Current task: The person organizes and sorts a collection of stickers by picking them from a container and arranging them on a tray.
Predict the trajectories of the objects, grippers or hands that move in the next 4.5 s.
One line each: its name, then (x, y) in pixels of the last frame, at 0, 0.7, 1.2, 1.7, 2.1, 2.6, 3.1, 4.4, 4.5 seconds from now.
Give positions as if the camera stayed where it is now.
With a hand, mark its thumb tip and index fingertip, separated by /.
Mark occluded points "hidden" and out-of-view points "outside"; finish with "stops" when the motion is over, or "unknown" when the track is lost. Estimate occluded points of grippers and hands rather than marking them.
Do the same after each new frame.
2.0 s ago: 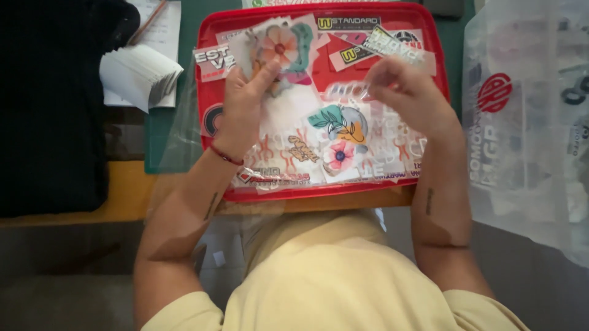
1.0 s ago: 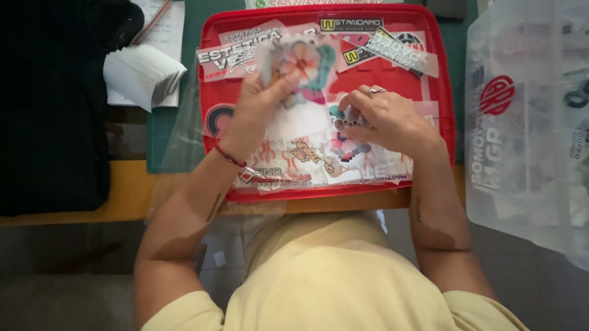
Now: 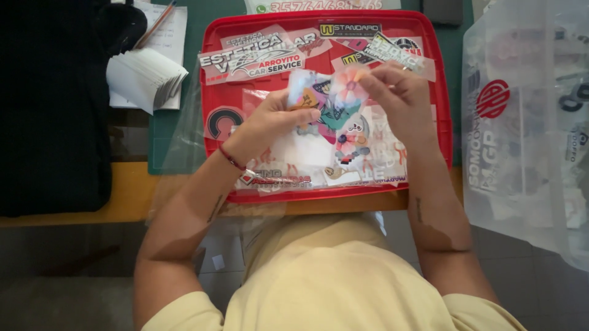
stack of translucent stickers: (313, 115) (303, 102) (305, 104) (287, 83) (301, 100) (313, 116) (311, 114) (272, 72) (272, 72)
peach flower sticker: (351, 86) (344, 138) (344, 138) (344, 138) hidden hidden hidden hidden hidden
pale blue butterfly sticker: (329, 95) (319, 79) (332, 93) (344, 116) (347, 141) stops
teal and yellow leaf sticker: (324, 107) (310, 89) (311, 94) (294, 68) (312, 85) (327, 104) (331, 100) (351, 104) (344, 109)
left hand: (316, 118)/(312, 109) (302, 100)/(306, 91) (303, 103)/(307, 94) (287, 81)/(287, 75) (309, 100)/(300, 92) (314, 122)/(316, 107) (315, 120)/(317, 104) (272, 68)/(264, 63) (273, 68)/(263, 56)
right hand: (361, 79)/(361, 85) (368, 94)/(365, 85) (346, 111)/(329, 101) (355, 119)/(338, 114) (356, 92)/(355, 86) (354, 94)/(358, 102) (357, 91)/(359, 77) (382, 93)/(373, 90) (376, 99)/(366, 96)

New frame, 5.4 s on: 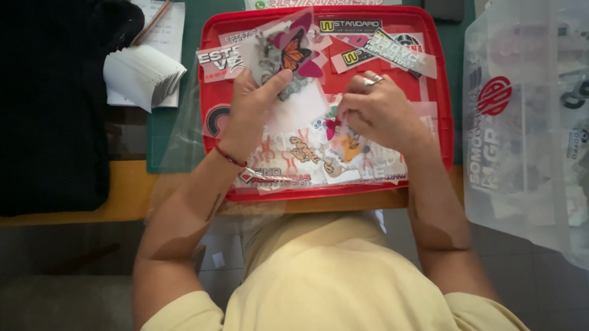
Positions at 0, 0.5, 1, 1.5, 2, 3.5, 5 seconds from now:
stack of translucent stickers: (285, 75) (299, 96) (311, 114) (304, 108) (308, 113) (294, 95) (302, 110)
teal and yellow leaf sticker: (348, 136) (342, 148) stops
orange butterfly sticker: (294, 52) (312, 75) (332, 101) (357, 82) hidden hidden hidden
large magenta butterfly sticker: (299, 47) (316, 74) (335, 97) (321, 86) (329, 96) (349, 123) (347, 132)
black outline butterfly sticker: hidden hidden hidden hidden hidden (318, 67) (355, 103)
small magenta butterfly sticker: hidden hidden hidden hidden hidden (312, 76) (323, 96)
small gray zebra sticker: hidden hidden hidden hidden hidden (297, 78) (304, 91)
left hand: (287, 76)/(285, 66) (300, 98)/(301, 86) (313, 117)/(317, 109) (306, 107)/(308, 94) (319, 117)/(311, 107) (307, 95)/(295, 84) (312, 111)/(306, 98)
right hand: (346, 111)/(343, 117) (358, 78)/(356, 61) (341, 97)/(352, 79) (370, 77)/(366, 54) (369, 81)/(353, 70) (351, 108)/(351, 98) (363, 93)/(359, 88)

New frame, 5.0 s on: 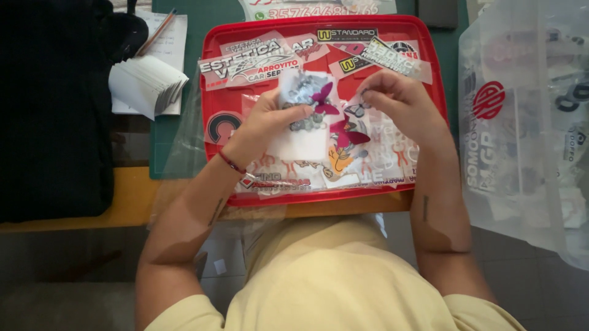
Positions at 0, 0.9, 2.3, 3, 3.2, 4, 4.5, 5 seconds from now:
stack of translucent stickers: (304, 113) (311, 122) (296, 100) (309, 118) (307, 116) (304, 112) (313, 119) (309, 117)
black outline butterfly sticker: (355, 107) (357, 127) hidden hidden hidden hidden hidden hidden
small magenta butterfly sticker: (324, 99) (334, 112) (339, 120) (349, 124) (352, 125) hidden hidden hidden
small gray zebra sticker: (306, 95) (316, 104) (303, 81) (327, 101) (337, 94) (350, 133) stops
gray zebra sticker: hidden hidden hidden (311, 114) (312, 108) (308, 102) (322, 111) (333, 101)
left hand: (313, 115)/(308, 102) (318, 125)/(316, 114) (304, 91)/(296, 90) (313, 112)/(312, 110) (310, 112)/(310, 107) (294, 89)/(302, 92) (315, 120)/(313, 104) (315, 118)/(312, 104)
right hand: (364, 97)/(359, 92) (339, 110)/(345, 102) (333, 123)/(331, 112) (345, 99)/(352, 101) (363, 81)/(362, 84) (351, 101)/(346, 96) (336, 113)/(344, 106) (347, 97)/(350, 107)

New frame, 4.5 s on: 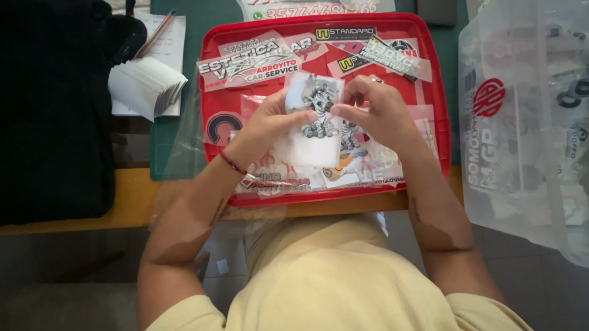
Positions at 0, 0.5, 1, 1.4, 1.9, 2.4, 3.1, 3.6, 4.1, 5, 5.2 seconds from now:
stack of translucent stickers: (312, 119) (308, 117) (301, 107) (284, 79) (289, 84) (312, 115) (302, 107) (294, 97) (313, 114) (304, 106) (304, 106)
gray zebra sticker: (320, 111) (331, 101) (353, 92) (353, 102) (347, 126) (347, 126) hidden hidden hidden hidden hidden
pink-nosed zebra sticker: hidden hidden (312, 95) (289, 66) (298, 71) (325, 103) (348, 96) (346, 125) (346, 125) hidden hidden
yellow giraffe sticker: hidden hidden hidden hidden hidden hidden (304, 96) (295, 90) (319, 104) (333, 102) (333, 102)
left hand: (314, 120)/(312, 103) (314, 118)/(311, 104) (302, 108)/(305, 89) (279, 81)/(277, 65) (285, 86)/(283, 71) (313, 114)/(308, 103) (308, 100)/(304, 88) (294, 93)/(292, 80) (313, 114)/(310, 98) (304, 103)/(304, 93) (306, 101)/(305, 91)
right hand: (335, 113)/(343, 105) (346, 97)/(349, 106) (375, 77)/(372, 67) (371, 86)/(370, 80) (359, 105)/(354, 88) (342, 104)/(349, 100) (366, 87)/(367, 81) (359, 111)/(353, 88) (336, 114)/(341, 113) (347, 112)/(350, 118) (346, 112)/(349, 118)

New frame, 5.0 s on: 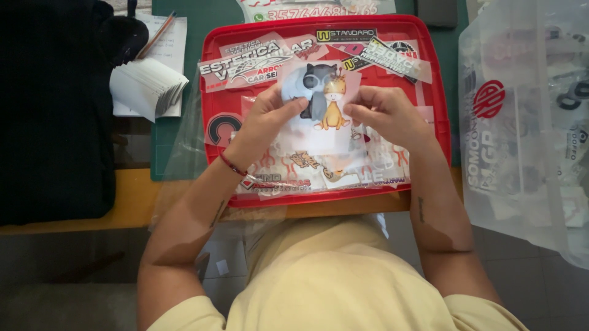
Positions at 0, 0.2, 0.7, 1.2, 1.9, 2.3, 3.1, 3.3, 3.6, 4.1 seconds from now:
left hand: (304, 103)/(304, 93) (306, 101)/(305, 91) (305, 101)/(305, 89) (305, 100)/(306, 86) (308, 108)/(308, 96) (308, 108)/(309, 97) (309, 108)/(313, 97) (308, 109)/(314, 97) (308, 110)/(314, 98) (311, 116)/(314, 98)

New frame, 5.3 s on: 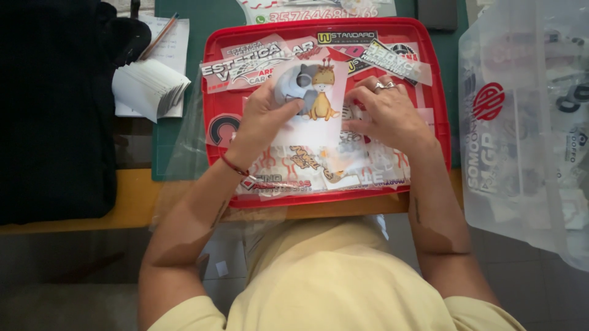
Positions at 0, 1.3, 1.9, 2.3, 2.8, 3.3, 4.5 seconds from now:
pink-nosed zebra sticker: (350, 122) (350, 122) (349, 122) (351, 120) (352, 121) (395, 89) (344, 97)
left hand: (305, 103)/(296, 84) (299, 102)/(292, 71) (299, 102)/(293, 72) (299, 102)/(293, 72) (298, 101)/(290, 71) (297, 101)/(290, 72) (303, 107)/(299, 74)
right hand: (351, 128)/(350, 103) (351, 125)/(348, 97) (361, 111)/(359, 102) (366, 102)/(354, 91) (367, 101)/(369, 93) (415, 60)/(418, 55) (356, 90)/(356, 80)

